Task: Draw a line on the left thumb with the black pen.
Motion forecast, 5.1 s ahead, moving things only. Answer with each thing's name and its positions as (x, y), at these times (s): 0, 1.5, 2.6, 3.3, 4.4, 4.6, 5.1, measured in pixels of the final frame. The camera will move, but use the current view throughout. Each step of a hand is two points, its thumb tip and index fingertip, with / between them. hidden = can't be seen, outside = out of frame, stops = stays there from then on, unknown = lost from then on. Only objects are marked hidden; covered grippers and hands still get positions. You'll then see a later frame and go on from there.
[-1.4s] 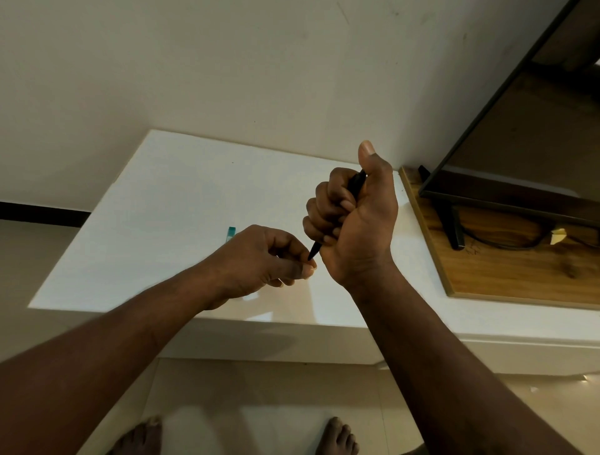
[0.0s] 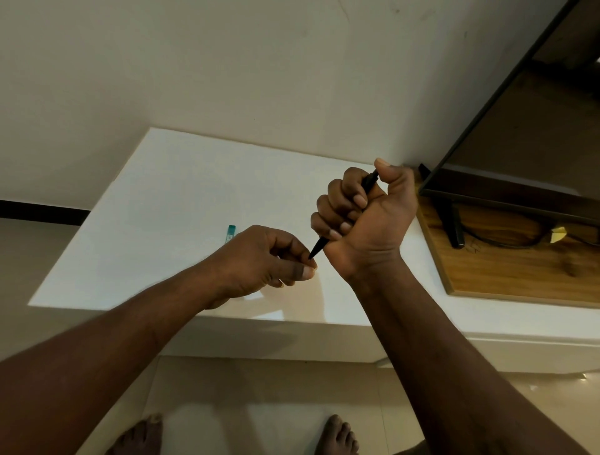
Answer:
black pen: (344, 214) (342, 213) (357, 221) stops
right hand: (371, 167)/(362, 207) (364, 160)/(356, 206) (393, 182)/(378, 210) stops

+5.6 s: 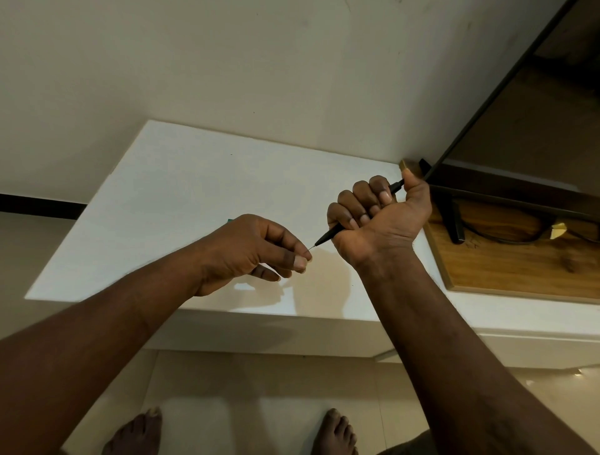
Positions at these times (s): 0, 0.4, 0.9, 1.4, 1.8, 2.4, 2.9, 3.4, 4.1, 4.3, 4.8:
left hand: (302, 263)/(306, 257) (300, 263)/(305, 257) (295, 276)/(298, 264) (301, 262)/(287, 248) (304, 259)/(287, 252) (305, 262)/(286, 256) (304, 259)/(287, 257) (303, 259)/(287, 256) (304, 258)/(287, 256) (303, 259)/(286, 257) (305, 264)/(287, 260)

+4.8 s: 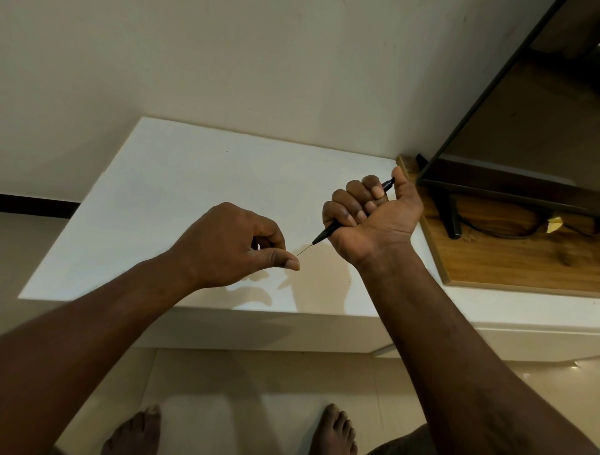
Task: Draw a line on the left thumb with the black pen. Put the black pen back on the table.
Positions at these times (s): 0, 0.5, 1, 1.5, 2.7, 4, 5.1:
black pen: (353, 211) (354, 210) (354, 210) (353, 211) (343, 216) (337, 214) (294, 221)
left hand: (302, 259)/(283, 256) (301, 261)/(282, 255) (302, 255)/(284, 252) (303, 257)/(286, 252) (306, 254)/(287, 251) (308, 247)/(276, 249) (240, 238)/(243, 206)
right hand: (388, 170)/(374, 198) (386, 169)/(377, 197) (386, 169)/(377, 197) (385, 169)/(375, 198) (374, 172)/(365, 201) (371, 172)/(349, 194) (291, 222)/(296, 226)

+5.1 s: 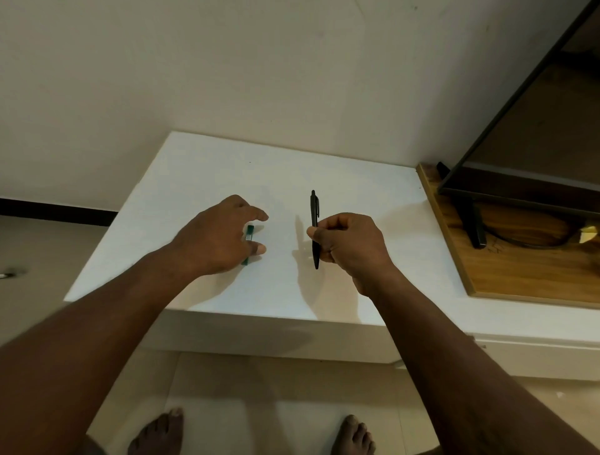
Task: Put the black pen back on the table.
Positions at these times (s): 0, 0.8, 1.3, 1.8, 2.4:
black pen: (315, 230) (309, 248) stops
small teal lead case: (247, 244) (258, 246) (268, 243) stops
left hand: (263, 246)/(265, 215) (262, 264)/(263, 217) (272, 259)/(274, 215) (273, 260)/(276, 217) (271, 267)/(273, 216)
right hand: (312, 231)/(317, 235) (309, 248)/(313, 252) (310, 250)/(313, 254) (311, 250)/(316, 253) (302, 233)/(322, 255)

